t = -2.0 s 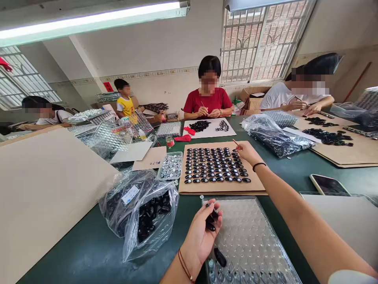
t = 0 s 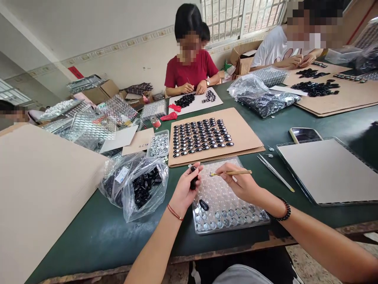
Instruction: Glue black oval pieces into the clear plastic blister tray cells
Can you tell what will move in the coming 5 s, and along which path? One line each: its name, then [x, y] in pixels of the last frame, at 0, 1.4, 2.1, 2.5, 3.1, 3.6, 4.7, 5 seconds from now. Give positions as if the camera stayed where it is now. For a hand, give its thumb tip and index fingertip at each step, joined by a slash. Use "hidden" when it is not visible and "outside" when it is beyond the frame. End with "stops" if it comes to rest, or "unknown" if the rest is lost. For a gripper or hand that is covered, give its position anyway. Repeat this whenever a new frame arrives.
wooden applicator stick: [232, 173] [229, 175] [242, 169] [252, 151] [243, 158] [237, 175] [231, 183] [229, 183]
bunch of black oval pieces: [193, 178] [201, 181] [202, 181] [201, 182] [200, 183] [205, 179] stops
left hand: [199, 171]/[199, 165] [208, 176]/[209, 181] [214, 179]/[214, 174] [158, 137]/[157, 137] [205, 170]/[205, 169] [219, 182]/[217, 175] [216, 179]/[218, 172] [213, 174]/[217, 172]
right hand: [222, 175]/[216, 175] [220, 177]/[215, 178] [231, 171]/[226, 173] [248, 149]/[239, 152] [237, 156]/[230, 160] [226, 176]/[221, 178] [221, 181]/[217, 184] [219, 180]/[216, 183]

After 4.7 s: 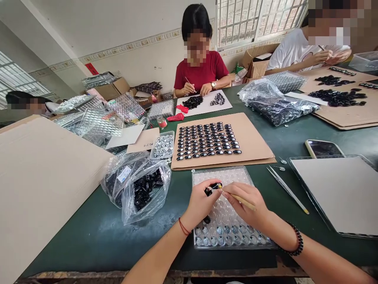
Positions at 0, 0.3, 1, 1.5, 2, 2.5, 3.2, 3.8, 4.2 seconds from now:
wooden applicator stick: [238, 198] [235, 197] [230, 179] [247, 124] [228, 117] [235, 108] [242, 215] [228, 185] [247, 172]
bunch of black oval pieces: [211, 189] [209, 189] [208, 192] [205, 207] [202, 221] [198, 211] [185, 189] [179, 193] [190, 183]
black oval piece: [207, 219] [207, 219] [207, 219] [204, 215] [203, 219] [202, 211] hidden hidden hidden
black oval piece with rhinestone: [216, 186] [215, 186] [219, 187] [233, 135] [228, 123] [227, 122] hidden hidden hidden
left hand: [221, 190]/[223, 182] [218, 184]/[222, 183] [220, 188]/[219, 178] [209, 226]/[209, 214] [204, 227]/[204, 220] [204, 215]/[196, 213] [189, 179]/[184, 183] [185, 180]/[182, 179] [199, 172]/[198, 168]
right hand: [226, 194]/[221, 196] [224, 192]/[221, 195] [221, 187]/[221, 186] [237, 136]/[238, 135] [230, 122]/[229, 123] [232, 113]/[231, 117] [230, 221]/[229, 228] [220, 189]/[221, 196] [239, 171]/[235, 176]

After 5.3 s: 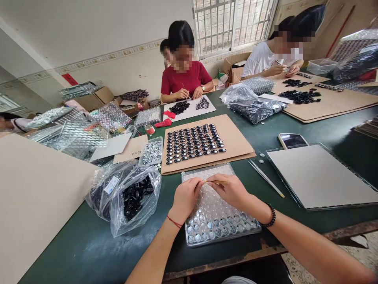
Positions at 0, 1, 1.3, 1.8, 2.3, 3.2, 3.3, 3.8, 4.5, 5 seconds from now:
wooden applicator stick: [214, 182] [223, 168] [224, 169] [230, 165] [234, 167] [224, 188] [223, 189] [223, 194] [228, 170] [216, 174]
bunch of black oval pieces: hidden [192, 181] [192, 181] [161, 163] [183, 179] [197, 191] [198, 191] [196, 191] [197, 190] [197, 195]
left hand: [202, 183]/[204, 185] [204, 179]/[200, 174] [203, 179]/[201, 174] [172, 158]/[170, 155] [193, 175]/[190, 178] [208, 190]/[208, 183] [209, 191]/[209, 183] [205, 186]/[208, 184] [207, 189]/[206, 181] [211, 191]/[211, 183]
right hand: [210, 183]/[207, 182] [215, 167]/[214, 172] [216, 169]/[214, 174] [224, 163]/[221, 171] [225, 166]/[222, 173] [214, 189]/[212, 191] [214, 189]/[212, 192] [212, 192]/[210, 194] [223, 164]/[226, 177] [209, 185]/[207, 182]

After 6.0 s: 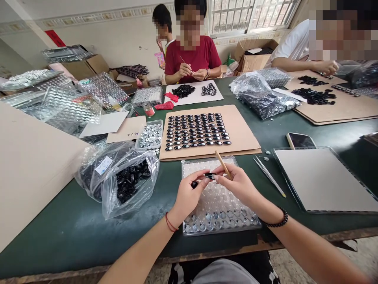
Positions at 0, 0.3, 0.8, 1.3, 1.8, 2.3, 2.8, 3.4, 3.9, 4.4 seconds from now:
wooden applicator stick: [223, 165] [219, 165] [267, 168] [246, 151] [230, 171] [217, 184] [214, 183] stops
metal tweezers: [269, 176] [269, 176] [264, 168] [243, 152] [222, 171] [213, 179] [213, 178] [215, 177] stops
bunch of black oval pieces: [195, 184] [195, 182] [193, 181] [189, 182] [186, 179] [186, 178] [188, 177] stops
black oval piece with rhinestone: [210, 175] [207, 175] [204, 172] [201, 172] [196, 168] [196, 168] [198, 166] stops
left hand: [209, 178]/[210, 171] [213, 179]/[210, 173] [206, 175]/[208, 171] [202, 176]/[206, 170] [197, 172]/[200, 167] [197, 172]/[199, 164] [197, 171]/[198, 164] [198, 172]/[200, 163] stops
right hand: [214, 175]/[214, 174] [212, 178]/[214, 176] [263, 167]/[264, 166] [239, 158]/[238, 155] [221, 175]/[217, 170] [217, 183]/[207, 176] [217, 180]/[208, 175] [220, 178]/[211, 173] stops

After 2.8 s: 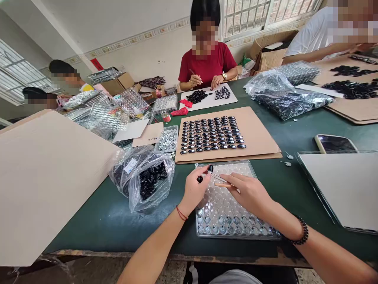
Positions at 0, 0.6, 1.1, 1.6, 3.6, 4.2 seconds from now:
wooden applicator stick: [226, 186] [225, 187] [226, 184] [226, 185] [239, 176] [245, 174]
metal tweezers: [226, 181] [228, 180] [228, 180] [229, 181] hidden [280, 191]
bunch of black oval pieces: [200, 179] [201, 180] [202, 180] [202, 180] [205, 196] hidden
black oval piece with rhinestone: [210, 169] [211, 168] [212, 168] [212, 169] [211, 193] [221, 191]
left hand: [209, 174]/[211, 167] [210, 174]/[212, 166] [211, 174]/[213, 165] [212, 174]/[213, 166] [221, 194]/[217, 183] [220, 196]/[223, 189]
right hand: [230, 184]/[220, 177] [232, 182]/[223, 176] [232, 182]/[222, 176] [232, 182]/[223, 178] [220, 188]/[221, 184] [226, 187]/[225, 184]

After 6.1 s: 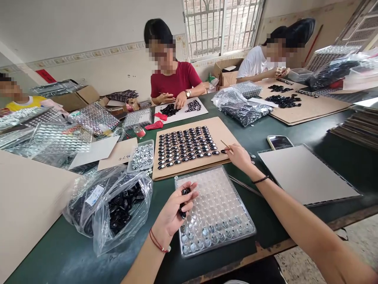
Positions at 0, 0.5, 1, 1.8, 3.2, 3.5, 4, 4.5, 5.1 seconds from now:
wooden applicator stick: [227, 147] [226, 146] [201, 234] [211, 197] [229, 175] [230, 187] [218, 195] [219, 198] [223, 188]
bunch of black oval pieces: [184, 203] [186, 200] [182, 205] [190, 199] [165, 201] [192, 203] stops
left hand: [193, 195]/[192, 184] [193, 188]/[194, 182] [188, 185]/[188, 189] [196, 195]/[198, 196] [168, 175]/[170, 180] [204, 199]/[203, 202] [204, 201]/[203, 192] [204, 201]/[203, 193] [195, 195]/[200, 194]
right hand: [229, 150]/[225, 151] [227, 150]/[226, 151] [197, 237]/[194, 248] [207, 198]/[203, 198] [222, 177]/[218, 177] [222, 188]/[216, 189] [213, 198]/[207, 198] [212, 200]/[208, 201] [219, 188]/[214, 198]

